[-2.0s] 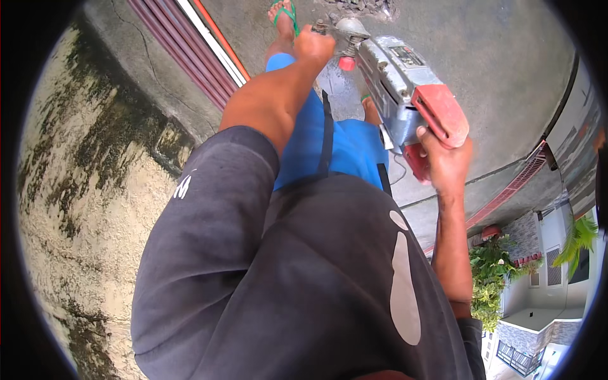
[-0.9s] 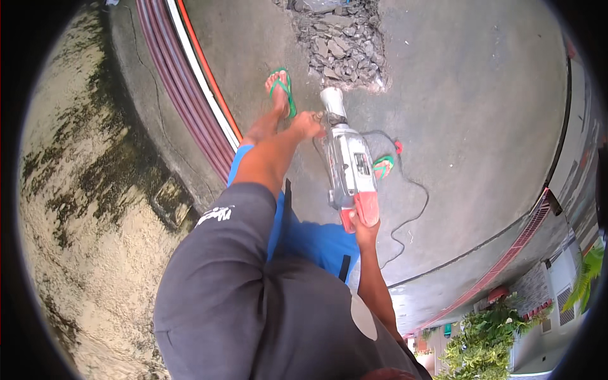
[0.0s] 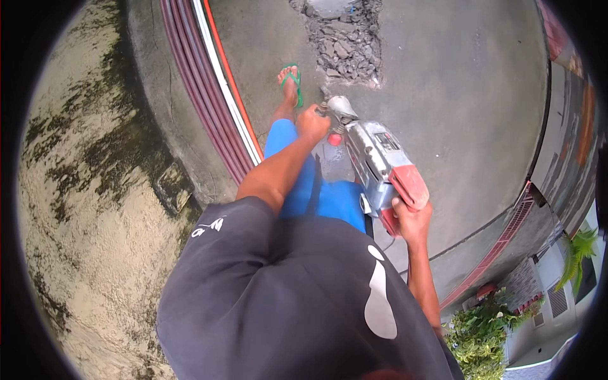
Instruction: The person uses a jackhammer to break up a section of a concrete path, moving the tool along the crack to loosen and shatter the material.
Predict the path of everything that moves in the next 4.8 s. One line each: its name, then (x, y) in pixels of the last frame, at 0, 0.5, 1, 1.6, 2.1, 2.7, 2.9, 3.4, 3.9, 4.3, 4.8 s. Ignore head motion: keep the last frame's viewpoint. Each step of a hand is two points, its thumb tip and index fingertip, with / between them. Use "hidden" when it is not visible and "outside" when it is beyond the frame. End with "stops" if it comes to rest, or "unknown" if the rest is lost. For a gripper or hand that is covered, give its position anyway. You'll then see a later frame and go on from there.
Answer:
silver and red electric jackhammer: (378, 160) (357, 153) (361, 140) (375, 115) (358, 128) (360, 141) (375, 155) (419, 183) (422, 140) (406, 128) (387, 150)
left hand: (329, 110)/(323, 104) (313, 103)/(305, 96) (314, 96)/(307, 88) (321, 84)/(313, 80) (310, 101)/(303, 100) (333, 102)/(326, 94) (338, 104)/(332, 101) (379, 130)/(376, 124) (361, 110)/(356, 107) (352, 89)/(349, 89) (358, 105)/(354, 100)
right hand: (398, 199)/(401, 187) (359, 197)/(364, 191) (367, 178)/(374, 169) (396, 139)/(401, 132) (362, 163)/(372, 154) (370, 172)/(375, 164) (389, 194)/(394, 186) (431, 224)/(437, 215) (445, 169)/(446, 165) (423, 147)/(426, 146) (393, 186)/(398, 181)

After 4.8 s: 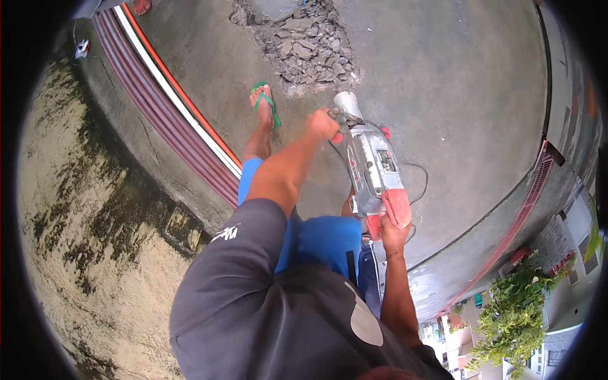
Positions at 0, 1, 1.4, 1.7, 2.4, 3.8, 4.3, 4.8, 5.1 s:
silver and red electric jackhammer: (374, 165) (412, 221) (429, 186) (435, 162) (412, 160) (411, 167) (413, 170) stops
left hand: (332, 118)/(328, 112) (363, 157)/(359, 148) (369, 123)/(358, 113) (358, 108)/(346, 97) (344, 115)/(333, 107) (351, 119)/(338, 112) (357, 120)/(343, 112) (363, 124)/(349, 117) (361, 122)/(347, 115)
right hand: (384, 209)/(390, 202) (424, 277)/(427, 268) (451, 228)/(452, 221) (463, 206)/(463, 189) (423, 212)/(431, 194) (422, 223)/(432, 209) (429, 223)/(436, 211) (434, 225)/(438, 223) (433, 223)/(437, 223)

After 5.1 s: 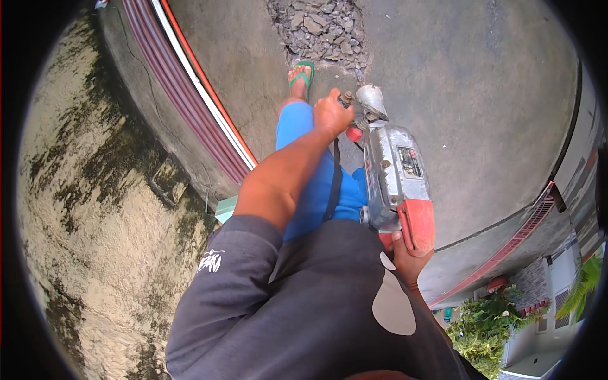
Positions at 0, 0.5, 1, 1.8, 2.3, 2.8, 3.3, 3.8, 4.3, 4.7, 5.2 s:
silver and red electric jackhammer: (393, 171) (397, 169) (399, 168) (400, 171) (399, 172) (396, 171) (394, 169) (394, 164) (391, 155) (347, 141) (362, 148)
left hand: (350, 107)/(338, 97) (352, 104)/(340, 96) (355, 106)/(343, 95) (360, 106)/(347, 93) (361, 112)/(349, 101) (359, 116)/(349, 108) (355, 121)/(345, 116) (352, 125)/(345, 121) (357, 123)/(353, 114) (314, 87)/(309, 79) (326, 90)/(319, 70)
right hand: (397, 232)/(402, 233) (397, 233)/(406, 224) (406, 230)/(412, 224) (409, 226)/(413, 225) (408, 223)/(409, 226) (401, 220)/(403, 217) (399, 215)/(404, 207) (399, 207)/(405, 199) (401, 197)/(406, 191) (331, 193)/(339, 189) (356, 194)/(364, 187)

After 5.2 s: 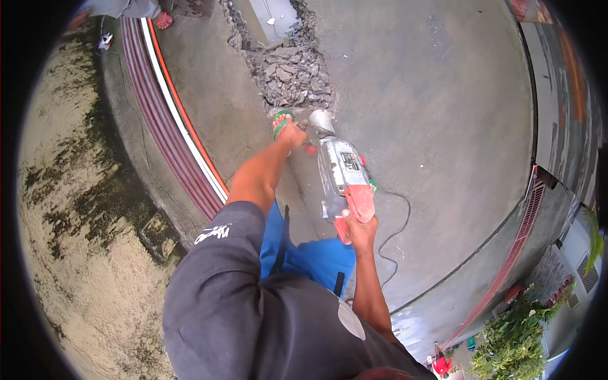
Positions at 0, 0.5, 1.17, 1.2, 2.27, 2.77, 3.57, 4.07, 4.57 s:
silver and red electric jackhammer: (343, 172) (363, 195) (369, 206) (373, 208) (365, 205) (338, 196) (314, 156) (399, 151) (334, 160)
left hand: (302, 130)/(294, 114) (319, 148)/(317, 136) (321, 151)/(315, 139) (325, 153)/(319, 143) (332, 144)/(324, 135) (312, 134)/(305, 122) (308, 102)/(300, 94) (356, 116)/(350, 113) (285, 122)/(282, 111)
right hand: (344, 210)/(351, 203) (380, 233)/(383, 231) (383, 249)/(386, 241) (386, 253)/(389, 246) (363, 259)/(369, 254) (320, 252)/(333, 245) (326, 189)/(339, 183) (433, 171)/(433, 163) (341, 203)/(347, 190)

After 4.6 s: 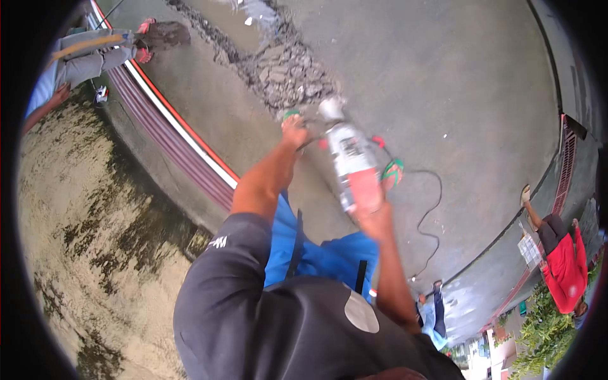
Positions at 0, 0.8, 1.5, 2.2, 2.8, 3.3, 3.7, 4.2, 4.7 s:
silver and red electric jackhammer: (352, 159) (408, 214) (377, 164) (370, 162) (368, 159) (374, 165) (377, 181) (420, 218) (427, 182)
left hand: (304, 126)/(299, 116) (354, 161)/(348, 158) (338, 121)/(333, 112) (335, 129)/(328, 120) (327, 127)/(319, 116) (332, 130)/(322, 119) (340, 131)/(336, 121) (362, 160)/(358, 153) (370, 137)/(360, 132)
right hand: (358, 205)/(364, 191) (419, 280)/(426, 263) (382, 201)/(385, 197) (373, 201)/(379, 194) (368, 202)/(378, 193) (372, 203)/(381, 195) (391, 220)/(395, 212) (436, 287)/(445, 275) (451, 228)/(454, 218)

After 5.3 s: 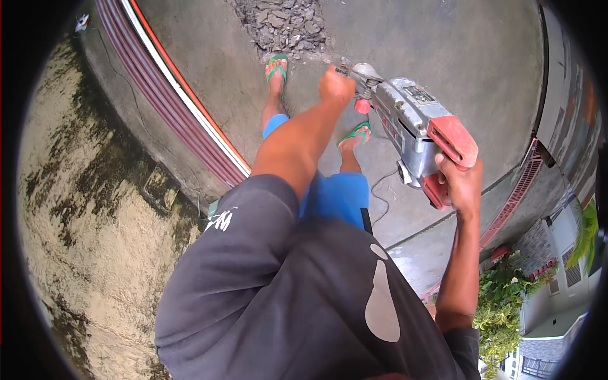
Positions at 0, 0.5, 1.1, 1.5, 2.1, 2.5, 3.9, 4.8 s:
silver and red electric jackhammer: (413, 122) (406, 121) (389, 123) (385, 128) (391, 127) (408, 122) (402, 120) (394, 128)
left hand: (345, 80)/(337, 73) (343, 79)/(337, 73) (334, 74)/(327, 67) (336, 78)/(327, 69) (339, 73)/(332, 65) (352, 73)/(346, 64) (346, 72)/(336, 63) (348, 81)/(340, 76)
right hand: (440, 156)/(442, 151) (434, 155)/(437, 152) (408, 161)/(413, 156) (401, 168)/(406, 167) (409, 165)/(414, 162) (440, 151)/(444, 148) (423, 154)/(428, 152) (411, 162)/(415, 157)

